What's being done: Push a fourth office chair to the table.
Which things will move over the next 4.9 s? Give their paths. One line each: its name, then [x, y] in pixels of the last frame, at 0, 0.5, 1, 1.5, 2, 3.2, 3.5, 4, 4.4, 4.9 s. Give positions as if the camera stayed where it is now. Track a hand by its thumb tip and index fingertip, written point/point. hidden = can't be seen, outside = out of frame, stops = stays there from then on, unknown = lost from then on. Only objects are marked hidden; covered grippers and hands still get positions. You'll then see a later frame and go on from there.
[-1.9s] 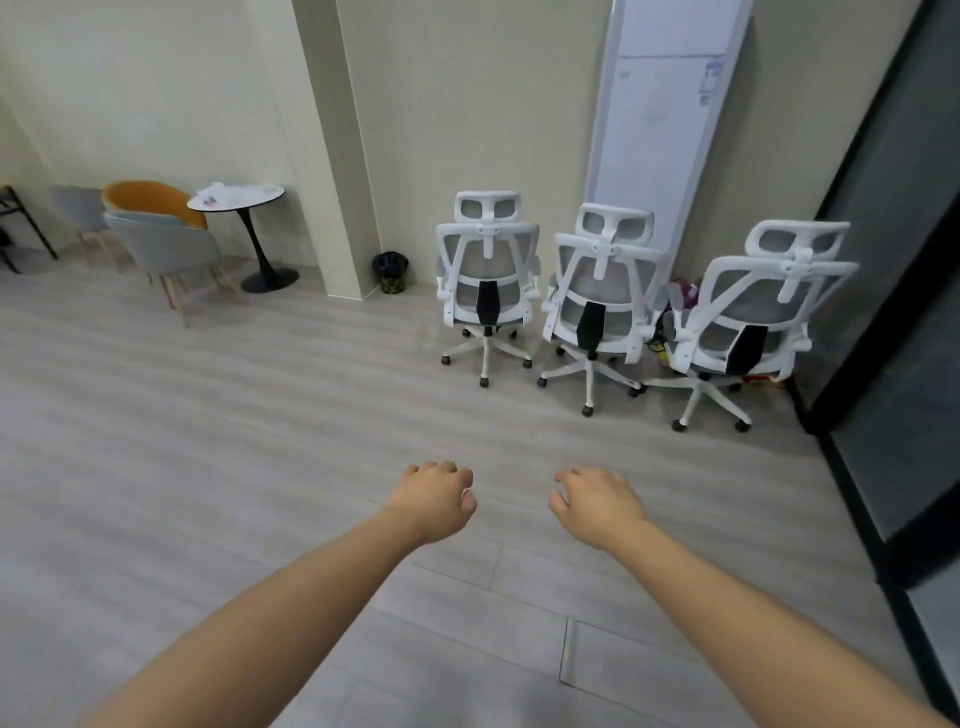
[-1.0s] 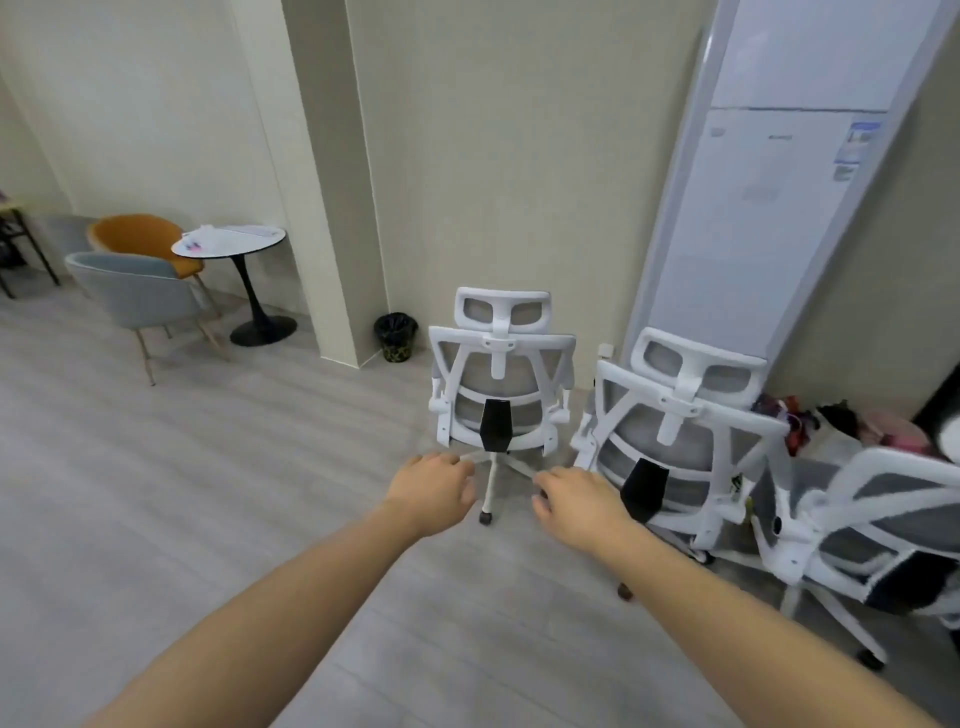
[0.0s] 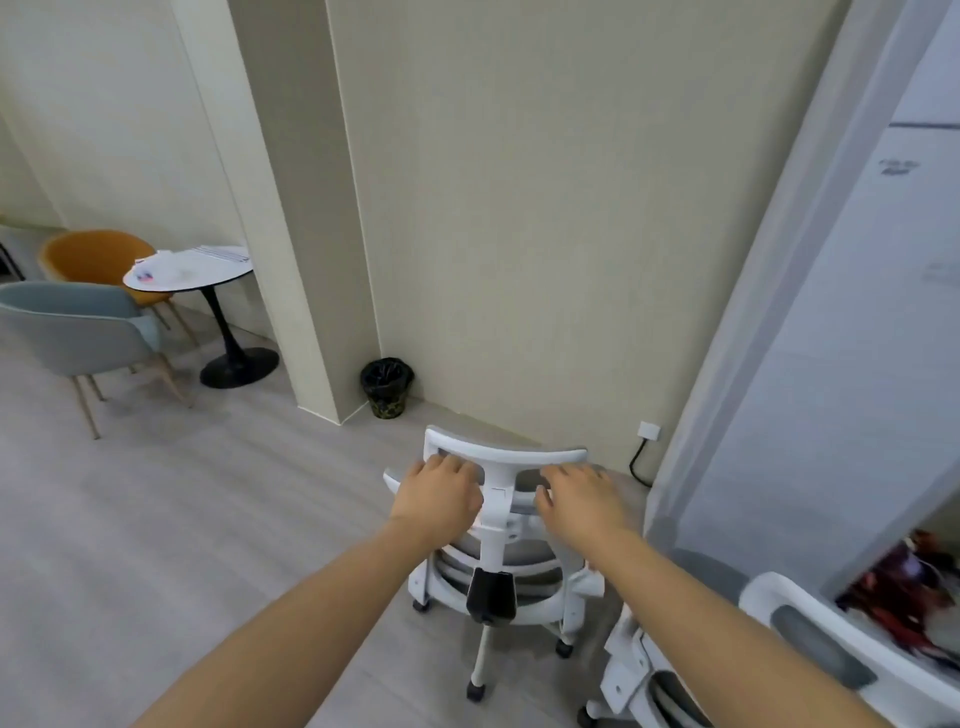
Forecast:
white office chair with gray seat: [498, 548] [497, 537] [477, 576] [415, 693] outside hidden hidden hidden hidden hidden
left hand: [471, 484]/[470, 478] [489, 435]/[477, 455] [458, 491]/[444, 512] [364, 678]/[347, 715] outside unknown
right hand: [544, 483]/[546, 477] [529, 440]/[537, 461] [504, 488]/[518, 511] [434, 637]/[450, 651] outside unknown

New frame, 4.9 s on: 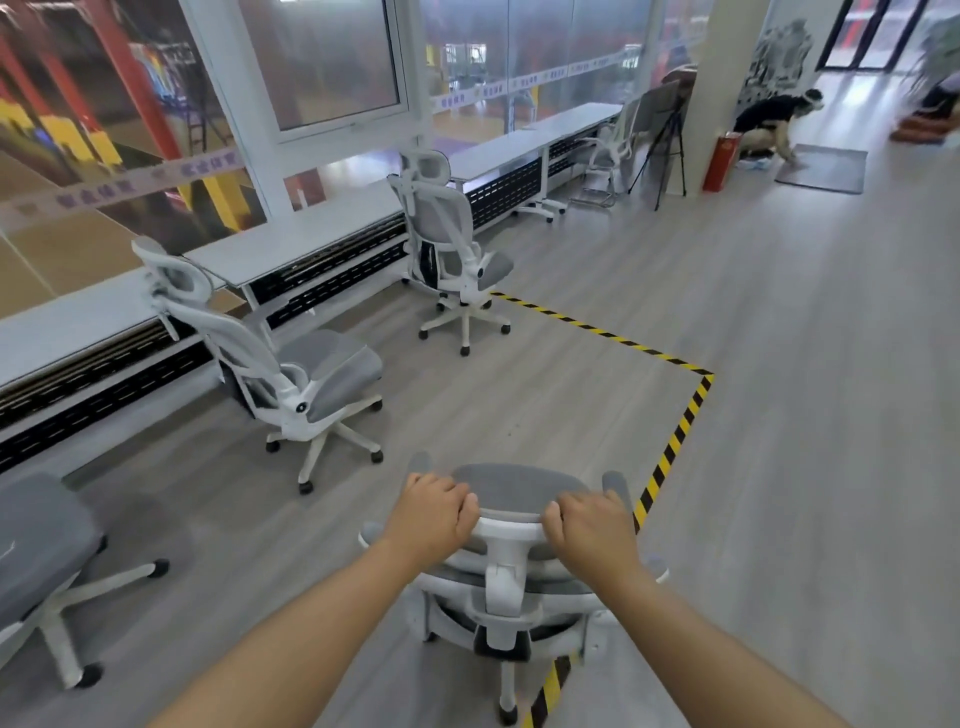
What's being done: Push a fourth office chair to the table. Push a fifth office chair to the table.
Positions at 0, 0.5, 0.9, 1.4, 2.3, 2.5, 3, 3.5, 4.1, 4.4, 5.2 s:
white office chair with gray seat: [507, 570] [529, 444] [550, 386] [589, 341] [619, 324] [617, 319] [619, 308] stops
left hand: [466, 492]/[451, 514] [502, 316]/[494, 332] [535, 253]/[526, 266] [586, 204]/[579, 220] [619, 199]/[621, 200] [642, 192]/[636, 202] [720, 236]/[722, 242] [841, 411]/[851, 423] outside unknown
right hand: [560, 501]/[572, 530] [565, 324]/[570, 341] [581, 259]/[582, 276] [624, 220]/[623, 233] [653, 203]/[656, 209] [669, 203]/[672, 214] [748, 259]/[753, 276] [865, 469]/[896, 500] outside unknown

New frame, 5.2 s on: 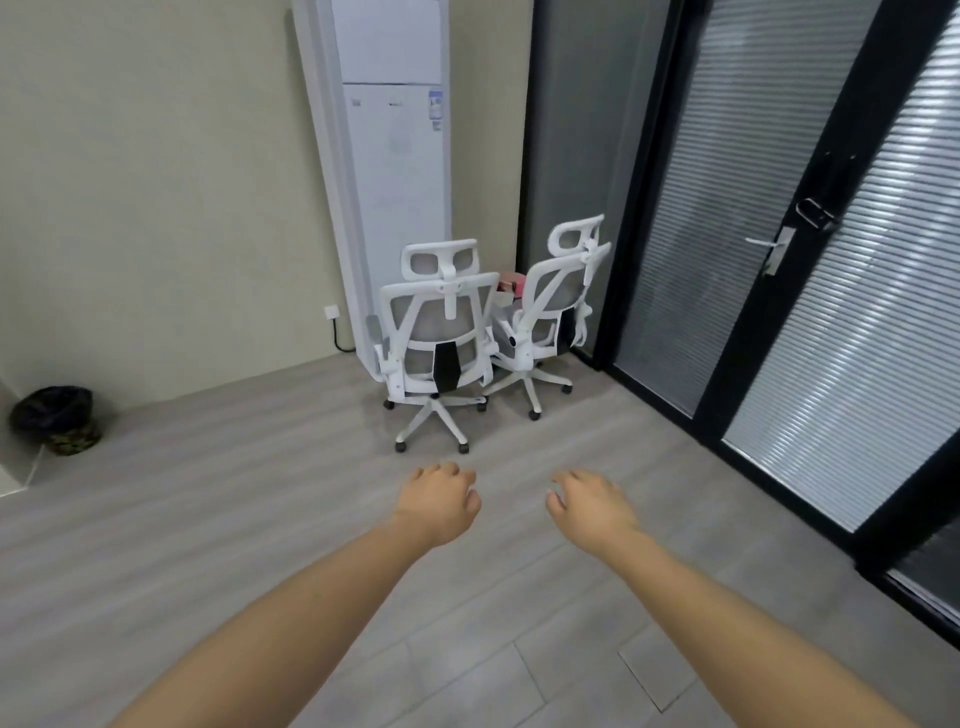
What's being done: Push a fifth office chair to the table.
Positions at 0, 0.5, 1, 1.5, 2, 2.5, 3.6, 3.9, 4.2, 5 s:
white office chair with gray seat: [437, 338] [437, 338] [437, 338] [440, 334] [436, 340] [443, 348] [523, 432] [572, 473] [631, 541] outside
left hand: [471, 491]/[465, 486] [487, 329]/[482, 331] [470, 257]/[465, 260] [444, 233]/[439, 240] [436, 242]/[432, 254] [447, 254]/[444, 266] [561, 334]/[571, 346] [624, 376]/[637, 387] [701, 442]/[715, 451] outside
right hand: [554, 492]/[558, 483] [538, 330]/[542, 333] [509, 254]/[511, 260] [468, 231]/[468, 234] [453, 242]/[462, 252] [464, 253]/[469, 261] [545, 323]/[543, 325] [593, 362]/[584, 364] [641, 418]/[634, 418] outside

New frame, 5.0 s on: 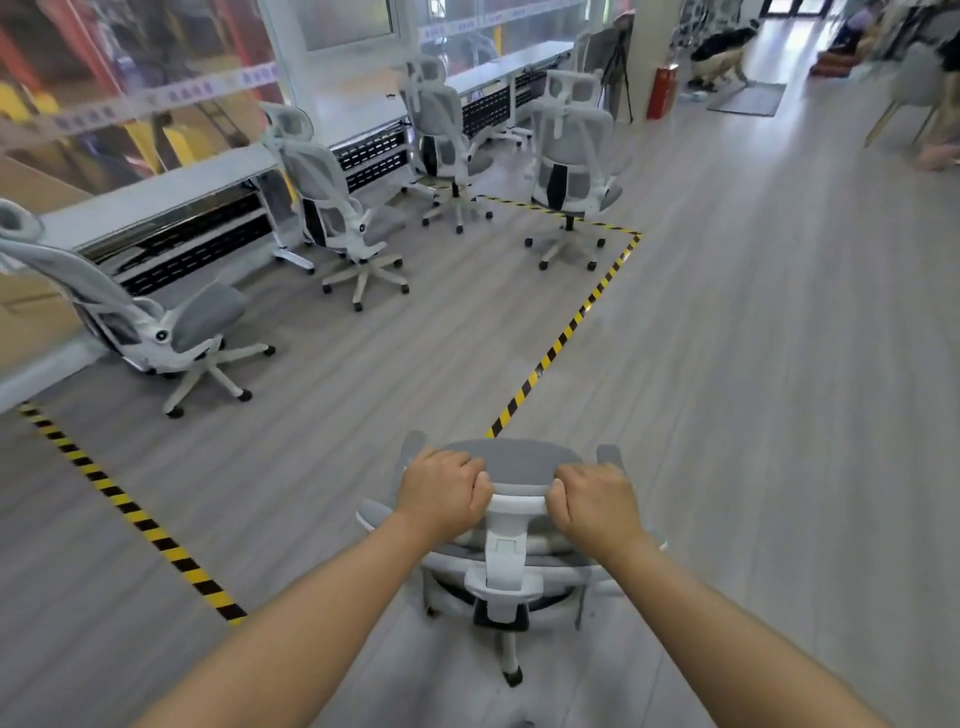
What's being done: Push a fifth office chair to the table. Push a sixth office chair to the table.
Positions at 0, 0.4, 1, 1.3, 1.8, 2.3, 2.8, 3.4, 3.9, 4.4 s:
white office chair with gray seat: [507, 543] [450, 384] [421, 256] [433, 214] [445, 171] [448, 147] [450, 143] [443, 148] [445, 158] [445, 158]
left hand: [476, 470]/[463, 491] [423, 338]/[411, 352] [408, 227]/[401, 237] [419, 189]/[413, 201] [440, 154]/[431, 161] [453, 135]/[444, 143] [455, 131]/[446, 139] [455, 135]/[447, 147] [496, 149]/[501, 154] [570, 244]/[581, 250]
right hand: [564, 478]/[576, 502] [485, 337]/[497, 351] [450, 229]/[458, 241] [456, 193]/[463, 201] [471, 156]/[475, 164] [476, 138]/[475, 145] [479, 137]/[479, 144] [475, 136]/[475, 147] [516, 167]/[525, 176] [576, 268]/[582, 287]

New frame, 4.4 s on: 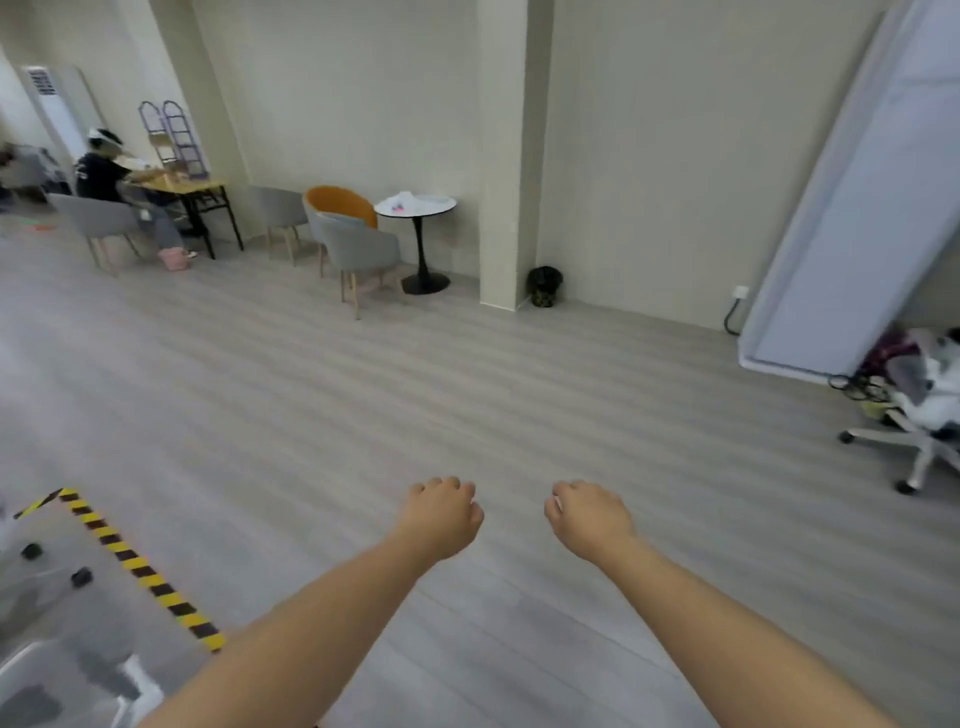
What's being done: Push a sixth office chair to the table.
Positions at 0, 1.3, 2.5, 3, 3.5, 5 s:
white office chair with gray seat: [930, 405] [930, 405] [930, 405] outside outside outside
left hand: [475, 501]/[465, 495] outside outside outside outside outside
right hand: [551, 496]/[561, 500] outside outside outside outside outside

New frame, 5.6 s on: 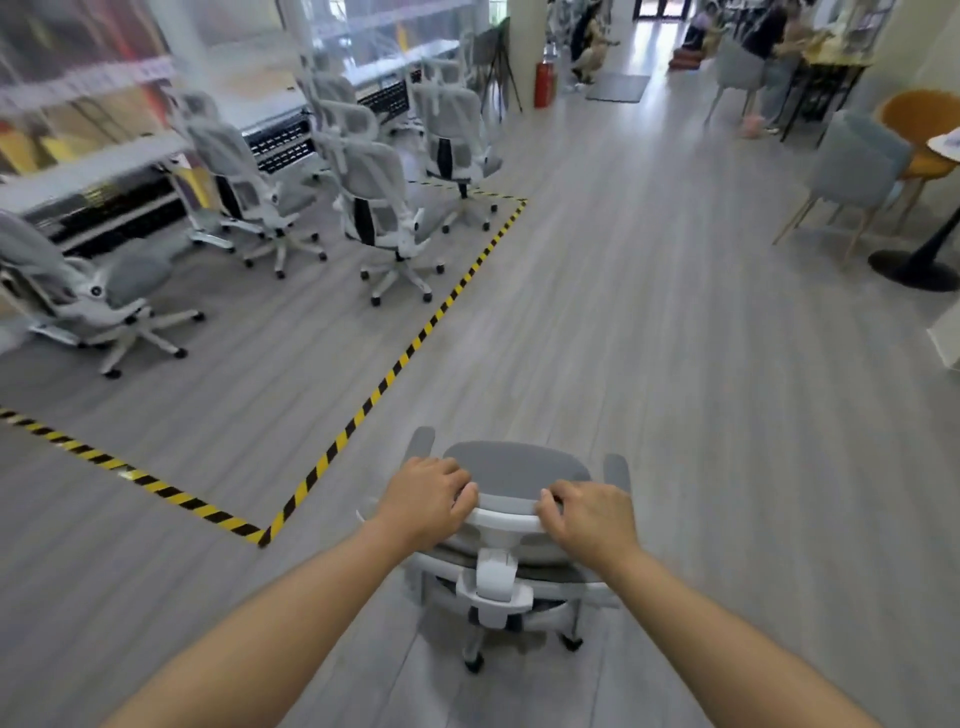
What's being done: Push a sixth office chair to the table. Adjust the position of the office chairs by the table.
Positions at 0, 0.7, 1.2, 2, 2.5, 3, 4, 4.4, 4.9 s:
white office chair with gray seat: [502, 543] [317, 367] [248, 292] [181, 236] [171, 223] [153, 222] [137, 235] [380, 391] [380, 391]
left hand: [470, 479]/[460, 496] [279, 321]/[266, 345] [209, 243]/[201, 267] [158, 195]/[148, 208] [149, 179]/[145, 195] [136, 183]/[131, 196] [110, 180]/[106, 192] [86, 170]/[94, 177] [119, 143]/[127, 149]
right hand: [548, 491]/[565, 512] [345, 309]/[362, 324] [266, 238]/[284, 248] [200, 195]/[211, 210] [189, 188]/[194, 201] [166, 194]/[171, 208] [137, 184]/[143, 196] [116, 171]/[125, 180] [141, 146]/[153, 153]

